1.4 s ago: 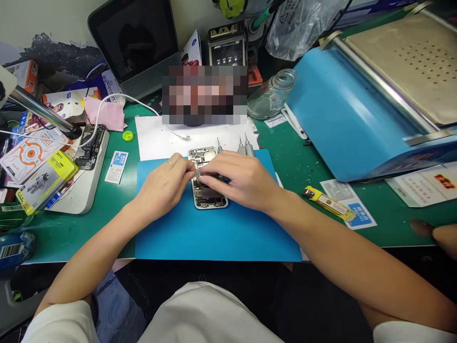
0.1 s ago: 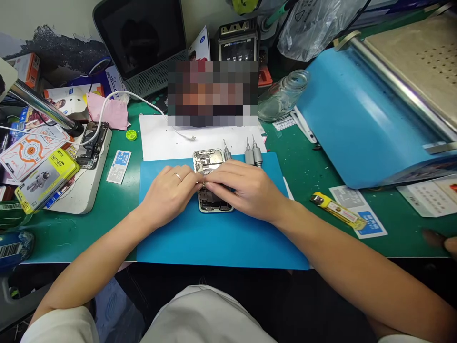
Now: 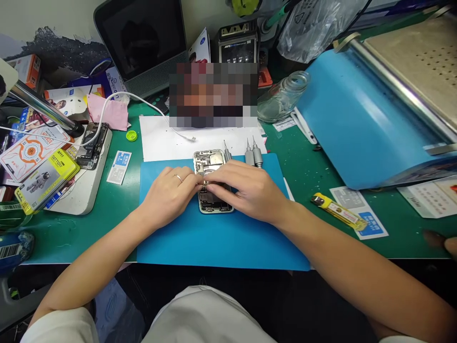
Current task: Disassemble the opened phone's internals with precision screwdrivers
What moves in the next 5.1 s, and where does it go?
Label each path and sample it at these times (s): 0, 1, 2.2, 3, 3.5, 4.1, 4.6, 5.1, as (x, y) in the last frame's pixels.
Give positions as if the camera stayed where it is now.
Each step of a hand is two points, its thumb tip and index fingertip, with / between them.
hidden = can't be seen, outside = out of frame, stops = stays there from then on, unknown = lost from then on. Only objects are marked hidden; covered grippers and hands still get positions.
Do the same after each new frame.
left hand: (202, 185)/(198, 184) (203, 191)/(198, 191) (205, 196)/(201, 184) stops
right hand: (208, 186)/(204, 186) (210, 192)/(208, 195) (207, 201)/(209, 203) (209, 200)/(208, 200) stops

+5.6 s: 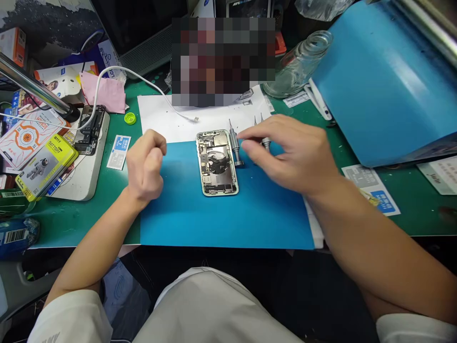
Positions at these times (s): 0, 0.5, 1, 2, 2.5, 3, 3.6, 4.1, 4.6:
dark grey precision screwdriver: (266, 142) (266, 142) (265, 138) (303, 132) (272, 140) (261, 138) (250, 136) (252, 156) (174, 186)
silver precision screwdriver: (256, 138) (256, 138) (256, 138) (256, 138) (256, 138) (254, 146) (239, 143) (240, 137) (240, 137)
left hand: (163, 148)/(164, 160) (155, 147)/(158, 160) (164, 151)/(167, 163) (163, 153)/(168, 165) (164, 153)/(169, 166) (166, 154)/(171, 166) (165, 154)/(170, 166) (155, 143)/(164, 157) (135, 129)/(152, 150)
right hand: (247, 144)/(236, 150) (281, 153)/(262, 146) (270, 152)/(255, 147) (291, 137)/(282, 135) (257, 148)/(258, 137) (251, 145)/(248, 133) (244, 142)/(237, 135) (242, 162)/(230, 134) (178, 186)/(174, 182)

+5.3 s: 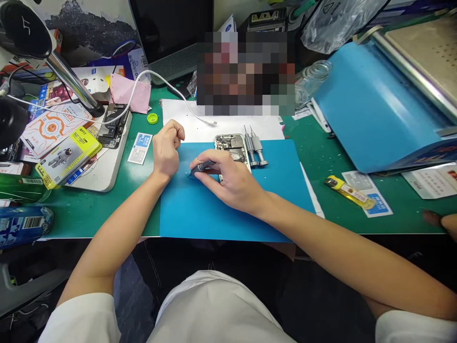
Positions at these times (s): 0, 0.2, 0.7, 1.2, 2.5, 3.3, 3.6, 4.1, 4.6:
dark grey precision screwdriver: (205, 167) (219, 159) (278, 123) (277, 129) (275, 131) (274, 133) stops
left hand: (175, 123)/(179, 144) (182, 131)/(186, 146) (231, 162)/(225, 149) (235, 166)/(229, 152) (230, 162)/(229, 159) stops
right hand: (199, 176)/(195, 162) (214, 170)/(215, 150) (258, 139)/(305, 93) (259, 145)/(308, 97) (258, 148)/(300, 103) (257, 149)/(301, 103) stops

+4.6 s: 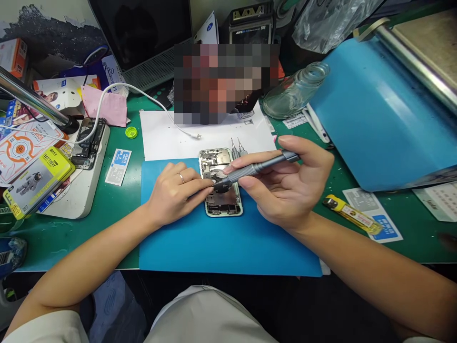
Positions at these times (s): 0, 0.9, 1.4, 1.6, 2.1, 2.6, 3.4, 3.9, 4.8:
dark grey precision screwdriver: (253, 169) (254, 168) (254, 168) (257, 167) (256, 171) (240, 195) (233, 195) (232, 195) (229, 199)
left hand: (213, 189)/(213, 184) (214, 190)/(213, 184) (218, 192)/(213, 182) (208, 186)/(212, 180) (207, 187)/(215, 177) (213, 200)/(221, 174) (212, 199)/(218, 175) stops
right hand: (237, 180)/(281, 143) (237, 181)/(279, 144) (237, 181)/(282, 142) (240, 180)/(285, 140) (241, 184)/(288, 140) (230, 203)/(248, 178) (228, 203)/(236, 179) (227, 203)/(238, 180) (224, 206)/(222, 192)

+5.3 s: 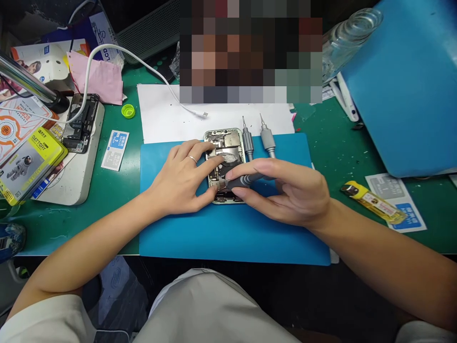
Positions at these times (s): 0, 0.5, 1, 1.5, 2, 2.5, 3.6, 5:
dark grey precision screwdriver: (241, 181) (254, 173) (267, 175) stops
left hand: (216, 186)/(223, 163) (213, 185)/(225, 164) (210, 195)/(227, 190) (211, 195)/(222, 191) (211, 194)/(220, 192) stops
right hand: (234, 189)/(245, 171) (238, 182)/(274, 155) (247, 184)/(299, 151) (249, 183)/(306, 149) (248, 184)/(305, 148) (247, 182)/(301, 148) (249, 181)/(307, 144) (247, 182)/(309, 145)

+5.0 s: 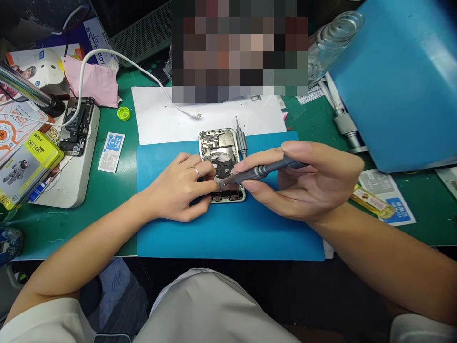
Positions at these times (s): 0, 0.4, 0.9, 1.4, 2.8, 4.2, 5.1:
left hand: (208, 195)/(215, 193) (209, 195)/(215, 193) (208, 194)/(215, 194) (210, 193)/(209, 194) (206, 193)/(205, 195) (211, 187)/(205, 191) (217, 190)/(208, 187)
right hand: (239, 181)/(290, 144) (241, 179)/(285, 148) (241, 181)/(283, 146) (238, 181)/(286, 146) (238, 181)/(282, 147) (240, 179)/(283, 148) (233, 185)/(277, 147)

